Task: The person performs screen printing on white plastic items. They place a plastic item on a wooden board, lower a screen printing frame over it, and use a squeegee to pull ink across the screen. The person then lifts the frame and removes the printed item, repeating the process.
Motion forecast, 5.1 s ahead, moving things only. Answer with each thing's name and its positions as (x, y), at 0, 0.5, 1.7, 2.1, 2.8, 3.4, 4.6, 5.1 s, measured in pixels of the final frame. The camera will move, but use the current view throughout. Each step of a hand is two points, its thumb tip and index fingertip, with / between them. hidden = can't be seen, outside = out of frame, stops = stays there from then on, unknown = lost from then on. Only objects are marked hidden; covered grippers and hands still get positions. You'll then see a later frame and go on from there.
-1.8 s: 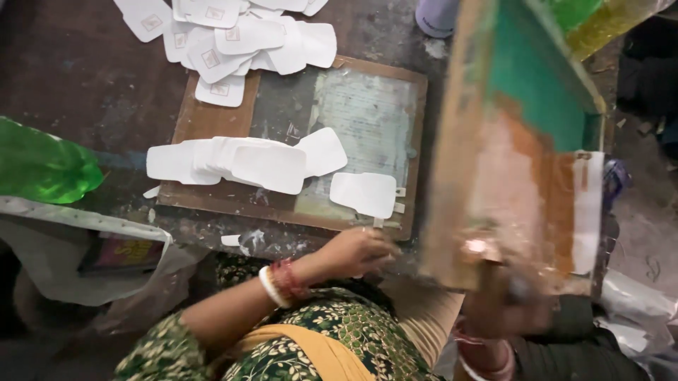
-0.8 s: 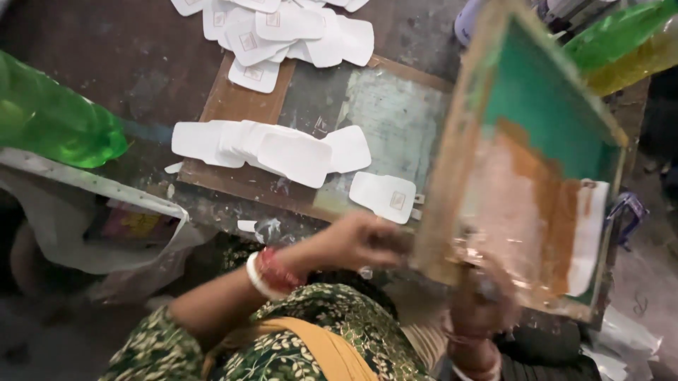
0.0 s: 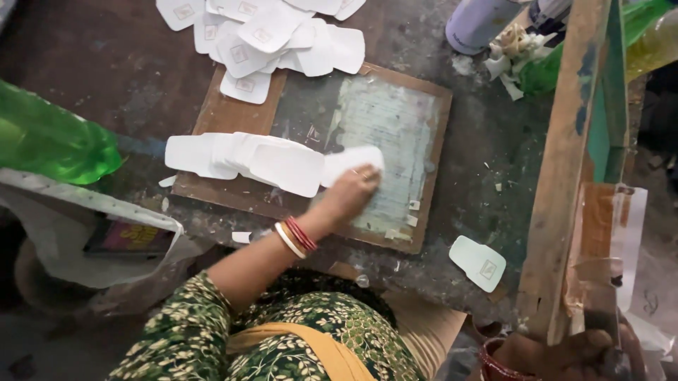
wooden screen printing frame with green mesh: (588, 175) (590, 179) (490, 189) (512, 178) (592, 175) (596, 177) (520, 173) (490, 189)
small ink-covered squeegee: (596, 280) (598, 273) (405, 196) (452, 255) (602, 282) (605, 287) (443, 247) (400, 211)
white plastic piece: (353, 166) (382, 198) (355, 192) (355, 192) (375, 212) hidden hidden hidden
white plastic piece: (286, 168) (286, 168) (286, 168) (286, 168) (286, 168) (295, 168) (370, 192) (370, 192)
left hand: (368, 189)/(376, 181) (394, 231)/(405, 223) (363, 258)/(343, 243) (390, 270)/(388, 253) (365, 196)/(369, 194) (322, 194)/(324, 185) (374, 238)/(376, 252) (360, 260)/(342, 246)
right hand: (569, 326)/(613, 324) (611, 332)/(629, 326) (408, 213)/(401, 202) (445, 260)/(452, 255) (606, 348)/(615, 332) (597, 320)/(623, 322) (460, 266)/(468, 255) (403, 230)/(394, 218)

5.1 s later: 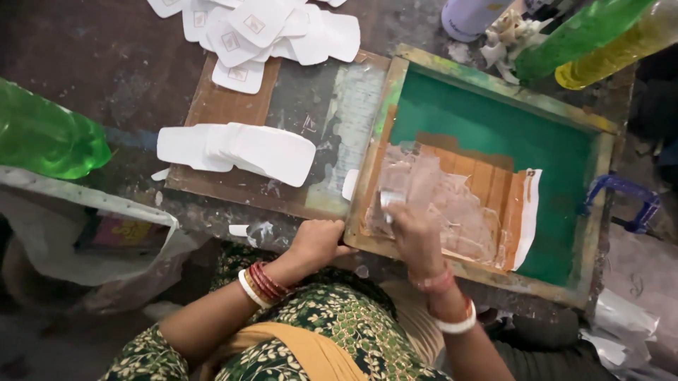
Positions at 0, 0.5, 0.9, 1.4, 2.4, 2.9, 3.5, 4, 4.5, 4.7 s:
wooden screen printing frame with green mesh: (481, 176) (534, 151) (584, 163) (596, 170) (521, 150) (481, 180) (526, 164) (550, 151) (560, 155) (561, 163)
small ink-covered squeegee: (392, 201) (504, 258) (603, 277) (622, 284) (476, 247) (398, 178) (481, 255) (526, 265) (558, 257) (562, 258)
white plastic piece: (350, 184) (384, 202) (360, 126) (257, 62) stops
white plastic piece: (279, 153) (279, 153) (279, 153) (294, 171) (361, 193) (361, 193) (383, 204) (298, 29) (277, 16) (277, 16)
white plastic piece: hidden hidden hidden hidden (275, 157) (275, 157) (275, 157) (275, 157) (342, 190) (370, 177)
left hand: (353, 251)/(335, 237) (371, 201)/(370, 182) (326, 122)/(323, 118) (317, 195)/(319, 190) (387, 262)/(394, 253) (353, 254)/(334, 241) (365, 205)/(370, 179) (298, 145)/(285, 112) (352, 221)/(366, 206) (379, 209)/(394, 194)
right hand: (396, 220)/(387, 208) (500, 271)/(520, 277) (578, 306)/(598, 315) (589, 303)/(618, 308) (492, 263)/(498, 257) (399, 193)/(395, 182) (494, 275)/(503, 270) (537, 300)/(551, 298) (571, 300)/(582, 302) (572, 314)/(585, 311)

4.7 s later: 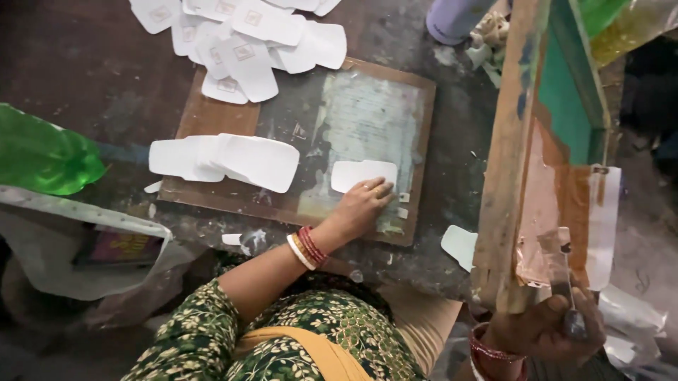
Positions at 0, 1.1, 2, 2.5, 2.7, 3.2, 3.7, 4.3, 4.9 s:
wooden screen printing frame with green mesh: (546, 153) (475, 176) (520, 147) (542, 159) (544, 154) (551, 150) (474, 176) (481, 170) (525, 148)
small ink-covered squeegee: (552, 247) (389, 184) (490, 249) (550, 253) (553, 247) (561, 243) (393, 213) (408, 231) (495, 257)
white plastic piece: (364, 178) (345, 189) (358, 135) (259, 65) stops
white plastic piece: (263, 162) (263, 162) (263, 162) (281, 172) (335, 192) (368, 191) (346, 190) (346, 190) (327, 71)
left hand: (376, 210)/(390, 195) (352, 254)/(332, 244) (325, 142)/(324, 139) (302, 198)/(305, 191) (358, 222)/(365, 209) (384, 224)/(398, 212) (357, 260)/(333, 244) (364, 267)/(344, 252) (317, 123)/(299, 109)
right hand: (563, 301)/(578, 299) (394, 201)/(386, 188) (504, 279)/(514, 274) (558, 306)/(571, 305) (563, 300)/(573, 296) (575, 302)/(590, 299) (392, 214)/(395, 209) (410, 255)/(412, 245) (508, 284)/(520, 279)

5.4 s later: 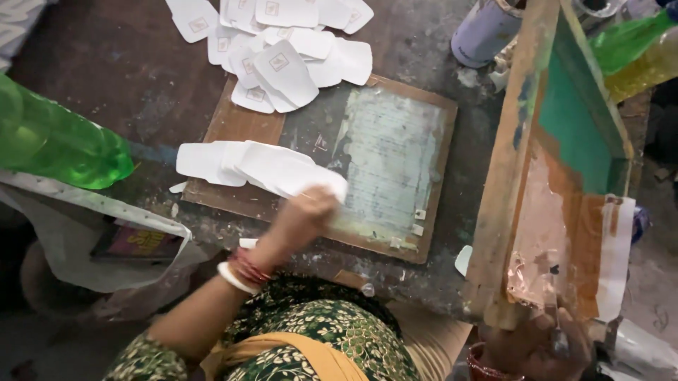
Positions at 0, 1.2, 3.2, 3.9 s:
wooden screen printing frame with green mesh: (556, 175) (488, 197) (563, 169) (545, 164)
small ink-covered squeegee: (542, 277) (404, 202) (557, 271) (504, 269)
white plastic piece: (312, 182) (203, 22) stops
white plastic piece: hidden (279, 167) (358, 204) (384, 206)
left hand: (330, 211)/(331, 206) (362, 267)/(342, 253) (371, 233)/(382, 220) (397, 275)/(405, 270)
right hand: (546, 320)/(560, 316) (407, 214)/(407, 206) (568, 325)/(581, 327) (511, 289)/(525, 285)

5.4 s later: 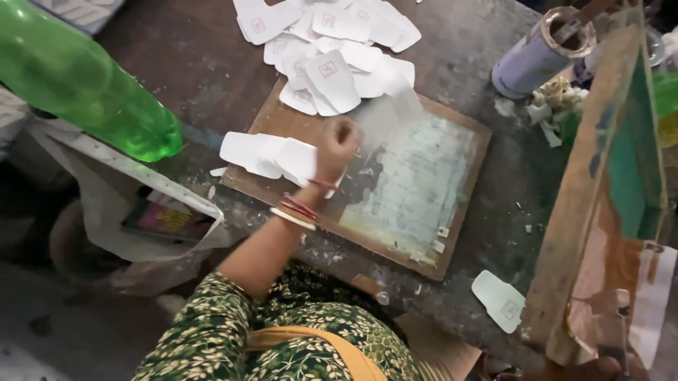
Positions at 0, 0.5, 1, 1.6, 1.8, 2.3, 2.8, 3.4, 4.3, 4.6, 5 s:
wooden screen printing frame with green mesh: hidden (605, 210) (601, 208) (588, 197) (546, 199) (509, 217) (566, 195) (589, 203) (569, 193) (508, 215) (507, 216)
small ink-covered squeegee: hidden (603, 313) (594, 296) (572, 284) (462, 264) (416, 232) (518, 292) (570, 303) (513, 285) (428, 236) (410, 242)
white plastic piece: (387, 111) (322, 28) (322, 28) (322, 28) hidden hidden hidden hidden hidden hidden hidden
white plastic piece: (300, 162) (343, 191) (401, 198) (409, 210) (399, 201) (399, 201) (411, 220) (322, 35) stops
white plastic piece: hidden hidden (363, 174) (363, 174) (363, 174) (363, 174) (363, 174) (368, 178) (416, 196) stops
left hand: (358, 134)/(353, 127) (354, 224)/(357, 219) (414, 233)/(419, 222) (409, 250)/(423, 248) (402, 250)/(401, 267) (376, 270)/(357, 254) (411, 214)/(408, 197) (371, 203)/(383, 189) (410, 282)/(418, 276) (376, 268)/(355, 256) (372, 268)/(356, 254)

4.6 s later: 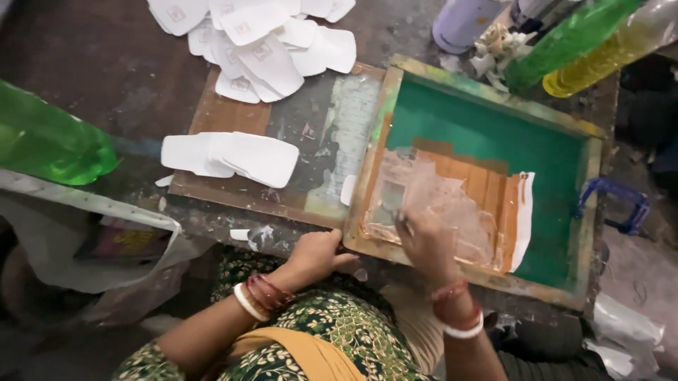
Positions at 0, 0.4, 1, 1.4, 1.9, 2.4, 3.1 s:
wooden screen printing frame with green mesh: (475, 182) (474, 183) (517, 162) (533, 162) (542, 155) (546, 166) (477, 190)
small ink-covered squeegee: (400, 217) (384, 227) (485, 250) (516, 262) (539, 248) (554, 247) (395, 187)
white plastic piece: (349, 190) (349, 190) (373, 202) (271, 49) (261, 47) stops
white plastic piece: (263, 159) (263, 159) (263, 159) (263, 159) (341, 194) (370, 196) (348, 196)
left hand: (356, 257)/(334, 249) (352, 258)/(334, 246) (355, 193)/(350, 178) (275, 138)/(264, 118) (353, 222)/(367, 210) (384, 228)/(395, 218) (353, 262)/(333, 247)
right hand: (398, 218)/(401, 214) (386, 244)/(383, 228) (499, 272)/(513, 267) (529, 289)/(540, 285) (550, 295)/(562, 291) (564, 297)/(578, 291) (398, 201)/(393, 191)

